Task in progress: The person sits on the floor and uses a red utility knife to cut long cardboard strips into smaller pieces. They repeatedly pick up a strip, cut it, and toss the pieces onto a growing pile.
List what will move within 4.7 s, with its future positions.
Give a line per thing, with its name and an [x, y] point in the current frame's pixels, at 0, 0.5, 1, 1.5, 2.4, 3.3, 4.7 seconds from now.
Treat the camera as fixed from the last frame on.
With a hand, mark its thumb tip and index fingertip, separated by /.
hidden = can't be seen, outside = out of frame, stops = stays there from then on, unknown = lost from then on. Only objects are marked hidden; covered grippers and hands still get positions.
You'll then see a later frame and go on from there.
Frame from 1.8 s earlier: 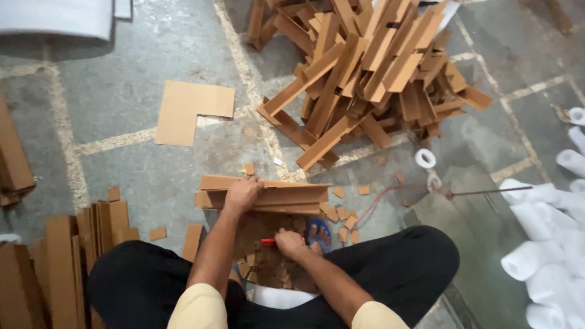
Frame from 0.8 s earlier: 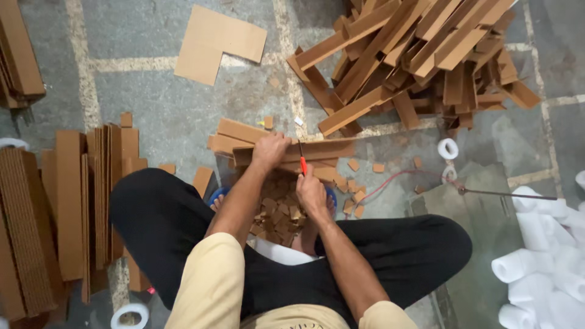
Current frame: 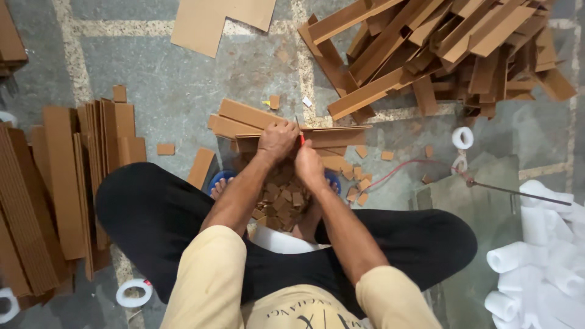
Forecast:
red utility knife: [302, 138] [319, 158] [314, 157] [308, 142] [297, 188] stops
folded cardboard strips: [302, 138] [303, 142] [302, 143] [307, 140] [302, 150] [375, 105] [351, 115]
notched cardboard strip: hidden hidden hidden hidden hidden [275, 165] [313, 168]
left hand: [292, 137]/[292, 132] [292, 136]/[297, 129] [295, 137]/[296, 134] [296, 141]/[299, 136] [285, 157]/[301, 136] [347, 144]/[347, 132] [333, 125]/[326, 124]
right hand: [302, 151]/[308, 150] [314, 169]/[322, 165] [309, 166]/[318, 164] [307, 152]/[310, 148] [311, 146]/[309, 139] [370, 139]/[366, 132] [320, 169]/[321, 169]

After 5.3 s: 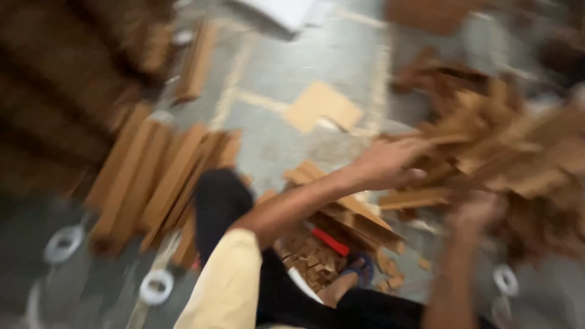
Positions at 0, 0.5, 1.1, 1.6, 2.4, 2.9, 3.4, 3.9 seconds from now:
notched cardboard strip: [347, 224] [347, 224] [354, 218] [356, 207] [365, 216] [365, 219] [360, 217] [360, 213]
bundle of cardboard strips: [146, 183] [146, 183] [152, 156] [184, 142] [267, 137] [273, 138] [282, 136] [282, 136]
bundle of cardboard strips: [178, 183] [178, 183] [178, 183] [178, 183] [178, 183] [178, 183] [188, 166] [215, 175]
left hand: [427, 177]/[436, 143] [179, 159]/[163, 147] [158, 200]/[130, 171] [187, 189]/[156, 162] [269, 171]/[249, 157] [282, 185]/[270, 161] [204, 189]/[192, 180] [212, 194]/[210, 196]
right hand: [481, 221]/[482, 218] [421, 216]/[424, 217] [399, 220]/[403, 218] [393, 215]/[397, 211] [395, 230]/[399, 226] [391, 229]/[395, 226] stops

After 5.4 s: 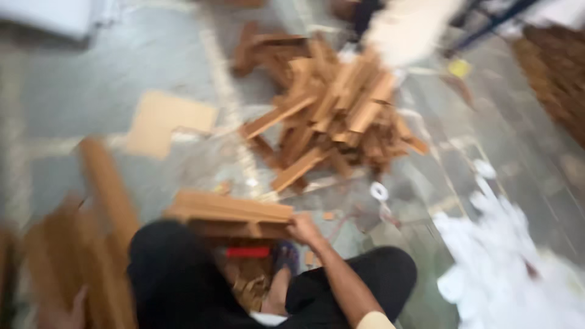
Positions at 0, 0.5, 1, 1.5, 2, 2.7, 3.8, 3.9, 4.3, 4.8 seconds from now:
notched cardboard strip: [239, 228] [236, 236] [233, 238] [245, 226] [246, 235] [255, 230] stops
bundle of cardboard strips: [59, 265] [52, 285] [45, 304] [38, 323] [38, 328] [67, 222] [87, 221] stops
bundle of cardboard strips: outside outside outside outside outside outside outside [57, 327] outside outside
right hand: [288, 227]/[287, 223] [286, 232]/[286, 227] [285, 233]/[284, 228] [281, 223]/[281, 217] [277, 227]/[277, 220] stops

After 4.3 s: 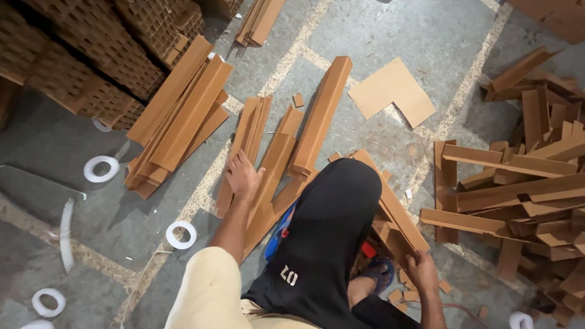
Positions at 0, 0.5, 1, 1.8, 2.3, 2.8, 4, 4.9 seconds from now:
notched cardboard strip: [391, 236] [389, 235] [388, 235] [380, 230] [384, 234] [389, 242] [379, 225] [380, 232]
bundle of cardboard strips: [245, 151] [242, 137] [221, 142] [301, 90] [323, 104] [320, 107] stops
stack of cardboard strips: [190, 115] [190, 115] [190, 115] [190, 115] [190, 115] [188, 108] [265, 128] [252, 155]
left hand: [263, 169]/[240, 150] [247, 157]/[228, 140] [218, 146]/[209, 130] [301, 113]/[289, 95] [325, 125]/[305, 100] [183, 129]/[155, 114] [248, 150]/[255, 146] [251, 149]/[238, 138]

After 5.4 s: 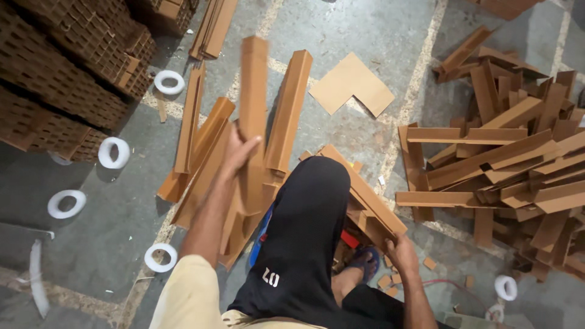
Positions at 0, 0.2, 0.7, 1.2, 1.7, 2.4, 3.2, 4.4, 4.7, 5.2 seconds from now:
red utility knife: [349, 239] [349, 239] [349, 239] [349, 239] [349, 239] [349, 239] [349, 239] [349, 239] [349, 239] [335, 223]
notched cardboard strip: [367, 222] [366, 222] [355, 212] [349, 208] [350, 204] [359, 214] [366, 214] hidden hidden hidden
folded cardboard strips: [251, 123] [288, 98] [292, 93] [285, 82] [278, 83] [330, 74] [371, 208] [356, 196] [356, 201] [362, 200]
left hand: [257, 137]/[245, 121] [287, 114]/[280, 104] [299, 132]/[295, 103] [278, 122]/[287, 109] [267, 113]/[253, 96] [307, 110]/[306, 80] [353, 204]/[361, 190] [313, 161]/[316, 154] [312, 159]/[314, 153] [352, 177]/[360, 161]
right hand: [387, 239]/[393, 232] [387, 239]/[391, 233] [391, 239]/[392, 234] [387, 236]/[390, 232] [390, 238]/[391, 235] [412, 245]/[414, 233] [398, 238]/[400, 232] [401, 231]/[409, 232] [407, 229]/[414, 228] [338, 234]/[338, 225]

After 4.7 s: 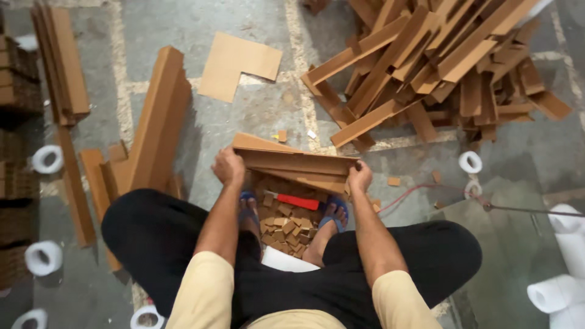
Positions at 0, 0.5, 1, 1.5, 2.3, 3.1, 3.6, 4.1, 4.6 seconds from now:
red utility knife: [296, 201] [282, 198] [293, 197] [318, 175] [304, 167] [300, 152] [313, 165] [314, 169] [307, 158]
folded cardboard strips: [294, 164] [294, 162] [306, 157] [307, 151] [300, 154] [298, 151] [304, 155] [303, 157] [299, 157]
left hand: [231, 153]/[231, 147] [273, 148]/[270, 129] [286, 149]/[289, 146] [283, 145]/[284, 146] [286, 148]/[287, 147] [289, 148]/[289, 146] [291, 149]/[296, 146] [296, 150]/[299, 148] [294, 154]/[295, 152]
right hand: [351, 160]/[358, 155] [298, 202]/[293, 194] [302, 208]/[304, 202] [321, 189]/[330, 164] [299, 175]/[306, 169] [299, 161]/[306, 160] [309, 174]/[318, 172] [308, 176]/[317, 176] [308, 165]/[311, 165]

